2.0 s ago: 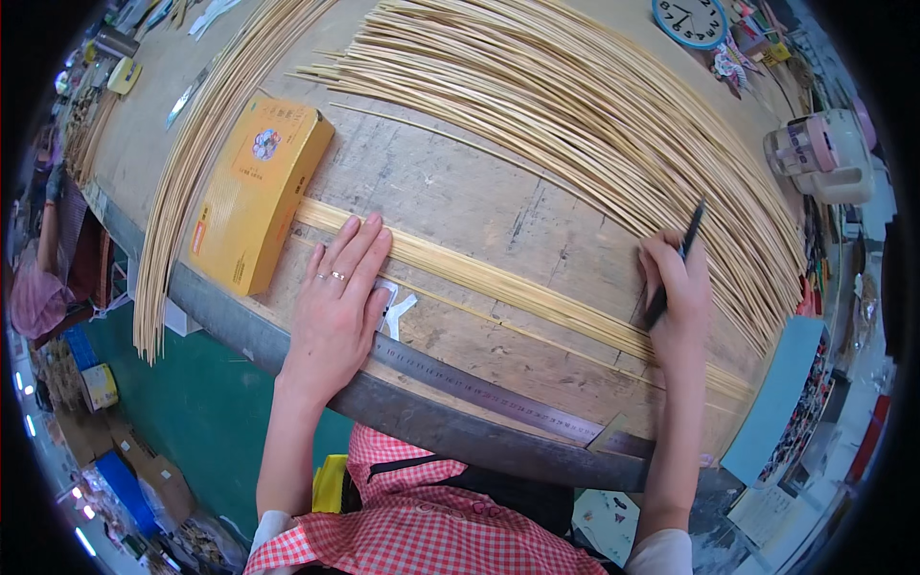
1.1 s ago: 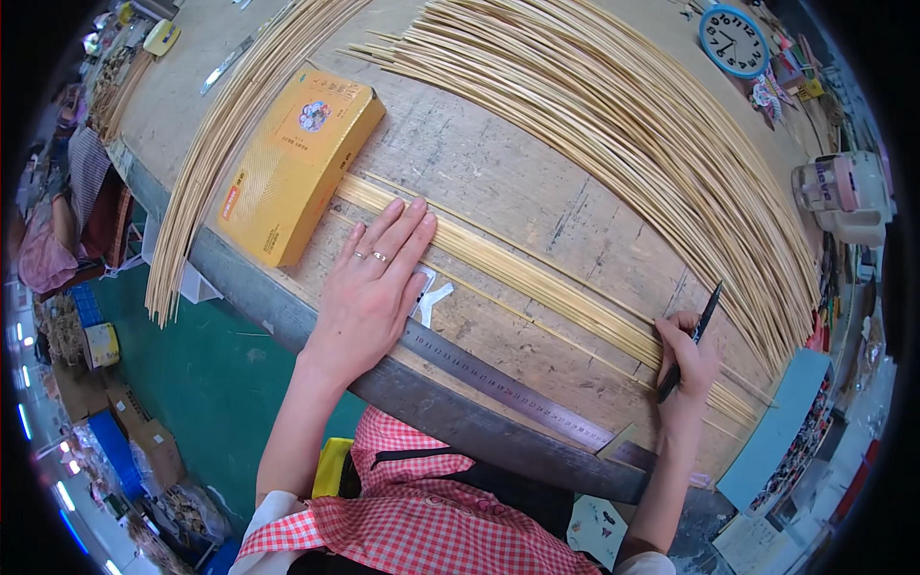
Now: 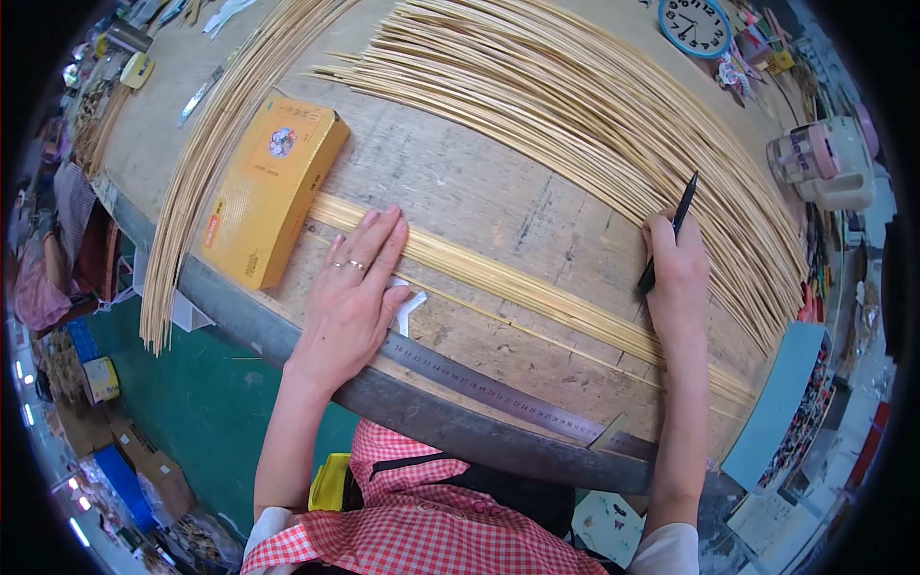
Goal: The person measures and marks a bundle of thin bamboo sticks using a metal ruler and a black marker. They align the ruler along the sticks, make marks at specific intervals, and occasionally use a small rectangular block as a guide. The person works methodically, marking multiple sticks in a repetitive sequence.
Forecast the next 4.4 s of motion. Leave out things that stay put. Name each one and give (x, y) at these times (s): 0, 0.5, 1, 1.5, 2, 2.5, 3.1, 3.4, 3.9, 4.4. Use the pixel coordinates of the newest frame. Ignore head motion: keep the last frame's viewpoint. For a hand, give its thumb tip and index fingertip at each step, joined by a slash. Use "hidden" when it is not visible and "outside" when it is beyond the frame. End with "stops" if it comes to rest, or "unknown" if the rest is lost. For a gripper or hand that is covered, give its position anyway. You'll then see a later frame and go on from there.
black marker: (668, 234) (666, 245) (681, 309) (665, 318) (652, 234) (695, 320) (695, 331) (697, 274) (697, 272) (702, 313)
thin bamboo stick: hidden (548, 187) (544, 261) (546, 269) hidden hidden hidden hidden hidden hidden
thin bamboo stick: hidden hidden (551, 197) (551, 197) (549, 194) (555, 235) (551, 274) hidden hidden hidden
thin bamboo stick: hidden hidden hidden hidden hidden hidden hidden hidden (562, 190) (556, 238)
right hand: (657, 247)/(656, 230) (650, 258)/(650, 242) (652, 314)/(652, 296) (635, 333)/(634, 306) (637, 247)/(637, 232) (670, 316)/(676, 318) (669, 330)/(674, 328) (665, 272)/(671, 260) (676, 276)/(680, 265) (675, 310)/(681, 314)

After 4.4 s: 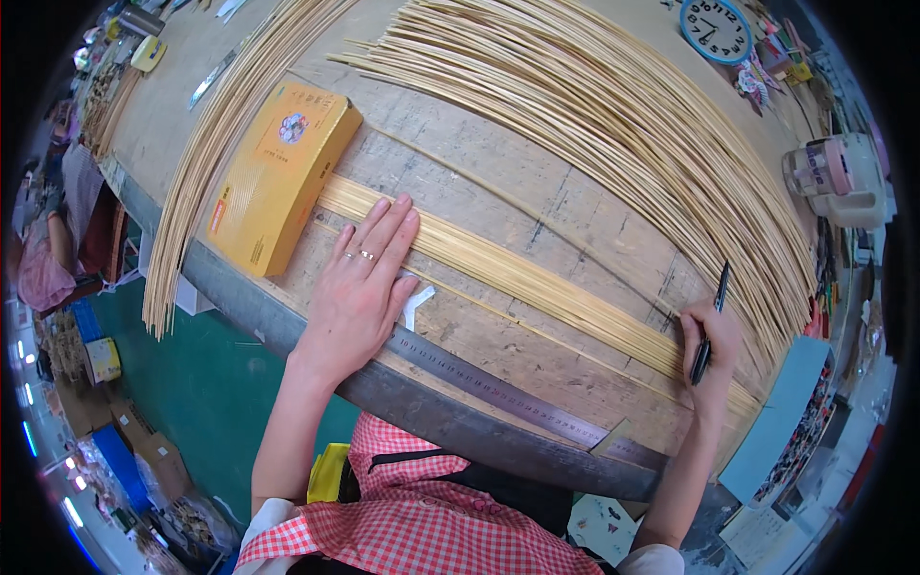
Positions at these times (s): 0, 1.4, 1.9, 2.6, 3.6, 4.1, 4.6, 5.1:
black marker: (710, 322) (701, 305) (728, 346) (718, 301) (706, 254) (708, 332) (696, 333) (571, 327)
flat bundle of bamboo sticks: (532, 283) (532, 283) (532, 283) (532, 283) (532, 283) (532, 283) (532, 283) (518, 267)
thin bamboo stick: hidden (536, 209) (572, 248) hidden hidden hidden hidden hidden
thin bamboo stick: hidden hidden hidden hidden (575, 159) (567, 251) (555, 259) hidden
right hand: (684, 317)/(690, 322) (677, 303)/(679, 296) (703, 329)/(707, 329) (683, 295)/(692, 280) (685, 256)/(686, 243) (686, 336)/(684, 315) (669, 341)/(670, 315) (553, 343)/(535, 299)

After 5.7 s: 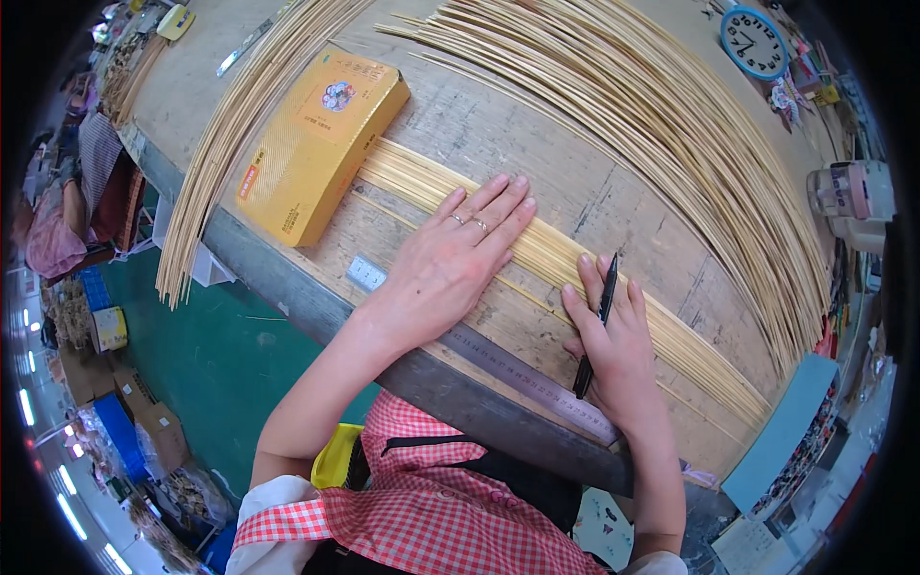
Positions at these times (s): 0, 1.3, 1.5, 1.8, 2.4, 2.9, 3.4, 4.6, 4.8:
black marker: (598, 325) (596, 329) (590, 326) (570, 321) (748, 421) (754, 429) (754, 435) (758, 427) (762, 423)
flat bundle of bamboo sticks: (558, 259) (553, 261) (550, 259) (596, 292) (644, 333) (617, 309) (568, 282) (579, 275) (577, 265)
left hand: (502, 257)/(532, 201) (329, 193)/(284, 125) (358, 198)/(336, 123) (492, 291)/(526, 218) unknown
right hand: (568, 345)/(565, 291) (565, 353)/(564, 296) (559, 351)/(560, 294) (552, 341)/(552, 287) (745, 409)/(762, 400) (745, 429)/(757, 415) (753, 424)/(759, 420) (757, 422)/(768, 408) (761, 417)/(770, 407)

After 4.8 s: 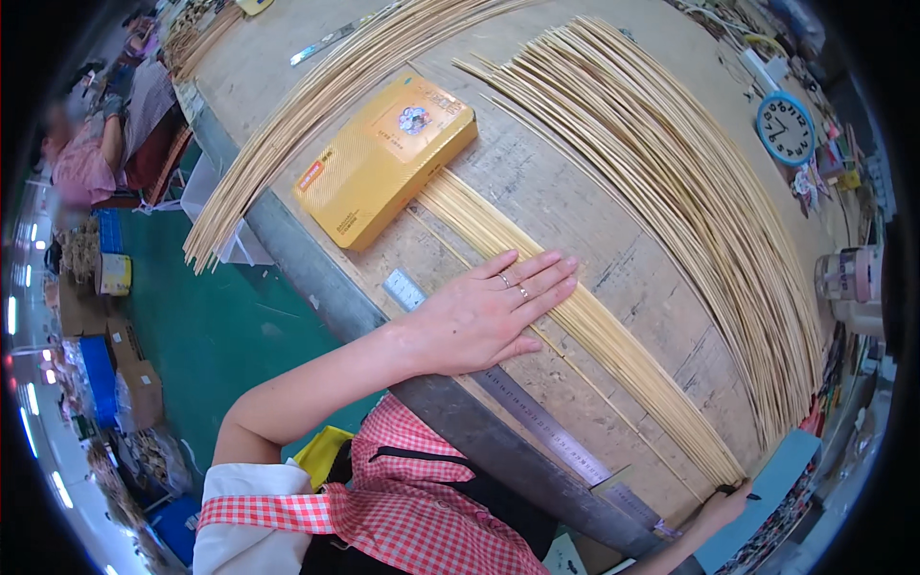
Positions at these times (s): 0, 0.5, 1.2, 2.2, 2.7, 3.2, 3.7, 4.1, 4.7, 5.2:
black marker: (739, 493) (741, 490) (619, 378) (617, 388) stops
marked bamboo stick: (562, 355) (562, 355) (562, 355) (565, 344) (567, 336) (573, 339) (568, 337) stops
left hand: (537, 349)/(574, 280) (542, 349)/(575, 280) (522, 346)/(567, 276) (519, 311)/(568, 284) (526, 338)/(569, 276) (508, 352)/(560, 290) (497, 365)/(557, 329) (498, 365)/(554, 334) (507, 358)/(555, 330) (504, 355)/(552, 331)
right hand: (739, 487)/(748, 479) (740, 487)/(751, 476) (605, 378)/(608, 340) (597, 381)/(604, 348) (604, 379)/(605, 349) (600, 383)/(606, 349) stops

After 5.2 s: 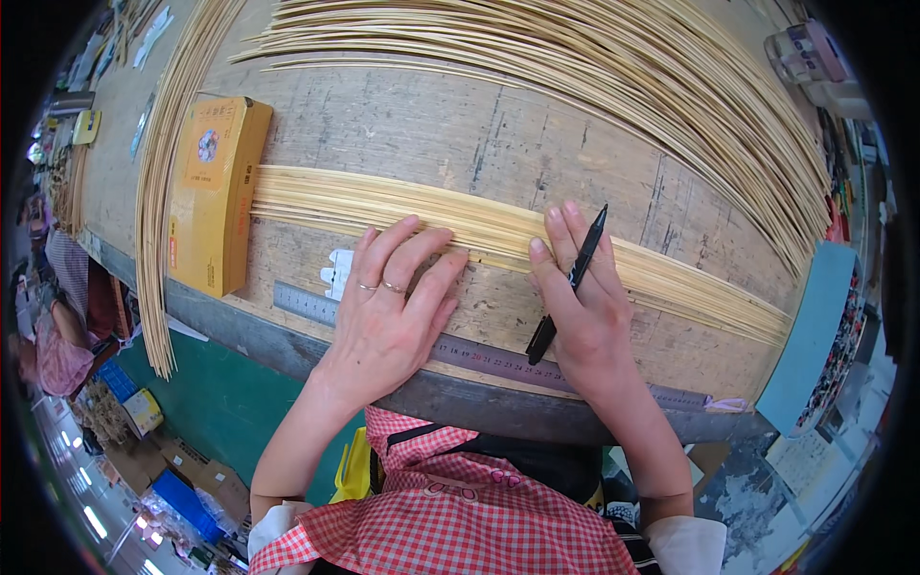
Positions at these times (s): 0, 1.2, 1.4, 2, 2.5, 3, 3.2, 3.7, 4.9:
black marker: (568, 283) (568, 283) (567, 282) (574, 283) (575, 283) (567, 284) (608, 287) (775, 355) (779, 350)
flat bundle of bamboo sticks: (500, 230) (502, 231) (502, 231) (504, 228) (501, 228) (503, 228) (526, 236) (617, 265) (540, 221)
left hand: (433, 302)/(460, 255) (438, 304)/(466, 257) (437, 307)/(468, 253) (453, 318)/(478, 239) (460, 319)/(476, 236) (487, 301)/(490, 192) (468, 292)/(476, 184) (467, 293)/(462, 191) unknown
right hand: (544, 284)/(537, 245) (544, 284)/(537, 245) (542, 286)/(538, 245) (552, 277)/(540, 242) (555, 276)/(545, 239) (547, 282)/(537, 244) (574, 282)/(571, 245) (771, 342)/(787, 333) (780, 335)/(791, 325)

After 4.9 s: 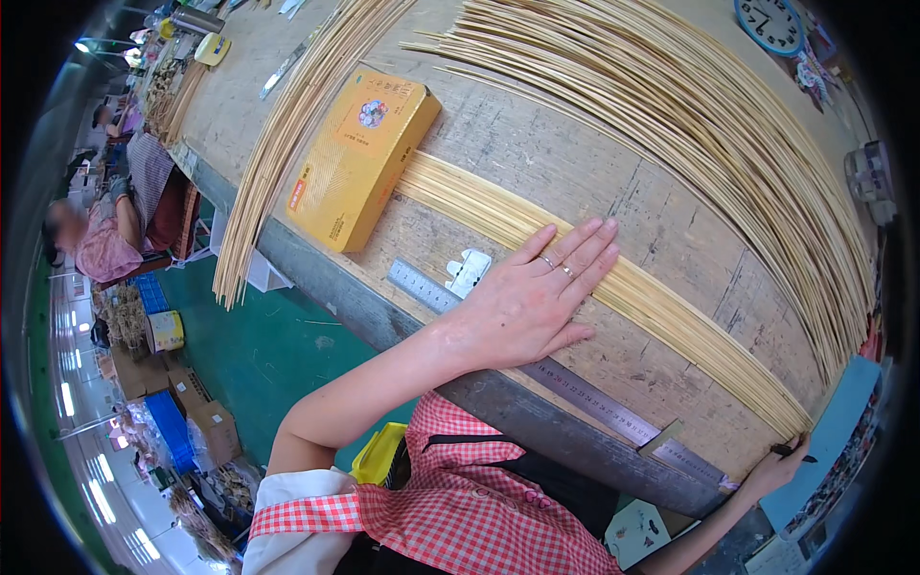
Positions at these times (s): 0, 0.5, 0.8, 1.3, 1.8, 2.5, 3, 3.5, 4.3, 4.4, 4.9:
black marker: (793, 454) (795, 451) (794, 450) (781, 447) (657, 337) stops
flat bundle of bamboo sticks: (618, 283) (619, 283) (616, 283) (626, 289) (616, 286) (625, 283) (618, 280) (619, 283) (639, 298) (640, 298) (632, 290)
small rectangular block: (660, 437) (660, 437) (660, 437) (660, 437) hidden hidden hidden hidden hidden hidden (603, 349)
right hand: (798, 439)/(810, 433) (799, 435)/(815, 428) (798, 435)/(814, 426) (777, 424)/(800, 399) (643, 347)/(631, 301) (642, 339)/(636, 298) (650, 338)/(639, 302) (644, 341)/(631, 300) stops

